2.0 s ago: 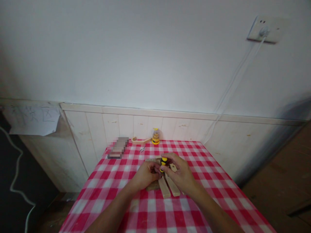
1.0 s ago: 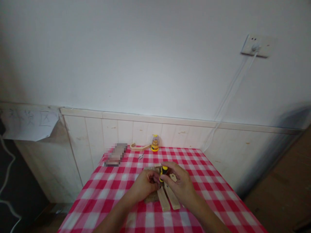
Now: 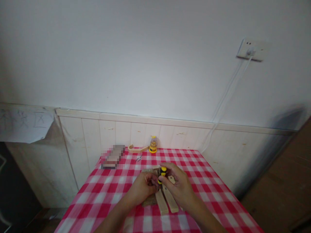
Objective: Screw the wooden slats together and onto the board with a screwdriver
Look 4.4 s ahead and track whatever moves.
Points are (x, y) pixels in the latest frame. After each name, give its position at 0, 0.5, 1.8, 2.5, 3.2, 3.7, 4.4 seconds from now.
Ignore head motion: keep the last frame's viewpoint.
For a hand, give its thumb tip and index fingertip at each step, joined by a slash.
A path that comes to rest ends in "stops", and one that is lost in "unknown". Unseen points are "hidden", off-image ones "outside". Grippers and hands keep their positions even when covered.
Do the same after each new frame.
right hand: (162, 176)/(159, 164) (165, 174)/(160, 164) (162, 176)/(158, 164) (161, 176)/(160, 167) (161, 176)/(160, 167) (159, 178)/(159, 171) (160, 177)/(155, 170)

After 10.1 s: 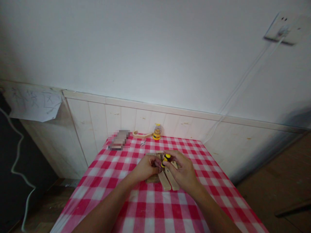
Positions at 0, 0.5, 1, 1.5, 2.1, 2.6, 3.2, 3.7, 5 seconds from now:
yellow and black screwdriver: (166, 160) (165, 160) (164, 161) (166, 160) (171, 158) (193, 141) (177, 151) hidden (176, 152)
left hand: (161, 172)/(162, 168) (160, 172)/(162, 168) (160, 172)/(162, 168) (161, 172)/(163, 167) (157, 152)/(155, 151) (159, 147)/(160, 140) (160, 156)/(157, 156) (158, 157)/(159, 155) (158, 156)/(160, 156)
right hand: (166, 160)/(163, 152) (165, 160)/(163, 154) (166, 162)/(162, 155) (168, 160)/(164, 151) (172, 158)/(169, 151) (192, 143)/(189, 133) (180, 155)/(173, 149) (179, 155)/(171, 149) (178, 156)/(172, 155)

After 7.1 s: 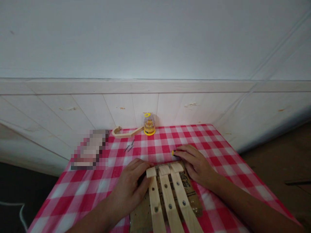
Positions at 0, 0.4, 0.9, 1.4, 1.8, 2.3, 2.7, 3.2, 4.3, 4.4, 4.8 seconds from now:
left hand: (150, 174)/(155, 172) (151, 173)/(156, 171) (151, 174)/(155, 172) (151, 174)/(154, 173) (151, 174)/(155, 173) (150, 174)/(155, 173) (151, 174)/(154, 173) (150, 174)/(155, 173) (150, 173)/(154, 174) (151, 173)/(153, 173) (151, 173)/(151, 178)
right hand: (185, 158)/(173, 154) (185, 158)/(173, 154) (184, 158)/(173, 154) (185, 158)/(174, 154) (185, 157)/(174, 154) (184, 158)/(173, 154) (184, 159)/(173, 155) (184, 158)/(173, 155) (182, 150)/(176, 148) (183, 148)/(177, 146) (160, 145)/(155, 147)

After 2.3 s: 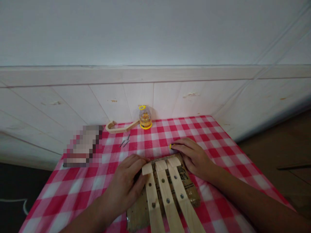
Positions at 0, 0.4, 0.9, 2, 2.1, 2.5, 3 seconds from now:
left hand: (147, 170)/(151, 168) (147, 170)/(151, 168) (147, 170)/(151, 169) (146, 168)/(151, 169) (147, 169)/(150, 169) (147, 168)/(148, 173) (146, 169)/(146, 174)
right hand: (182, 151)/(171, 148) (182, 152)/(170, 148) (182, 152)/(171, 148) (180, 143)/(174, 141) (181, 141)/(175, 140) (156, 140)/(151, 142) (129, 139)/(127, 144)

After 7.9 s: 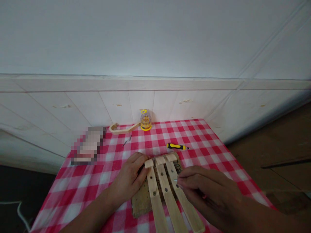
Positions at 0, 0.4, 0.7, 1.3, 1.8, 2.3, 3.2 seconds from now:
silver metal screw: (176, 179) (176, 176) (174, 175) (173, 176) (169, 174) (168, 174) (163, 177)
right hand: (190, 181)/(182, 188) (189, 178)/(180, 181) (187, 178)/(179, 180) (188, 180)/(177, 182) (182, 179)/(172, 182) (181, 176)/(173, 182) (173, 179)/(167, 184)

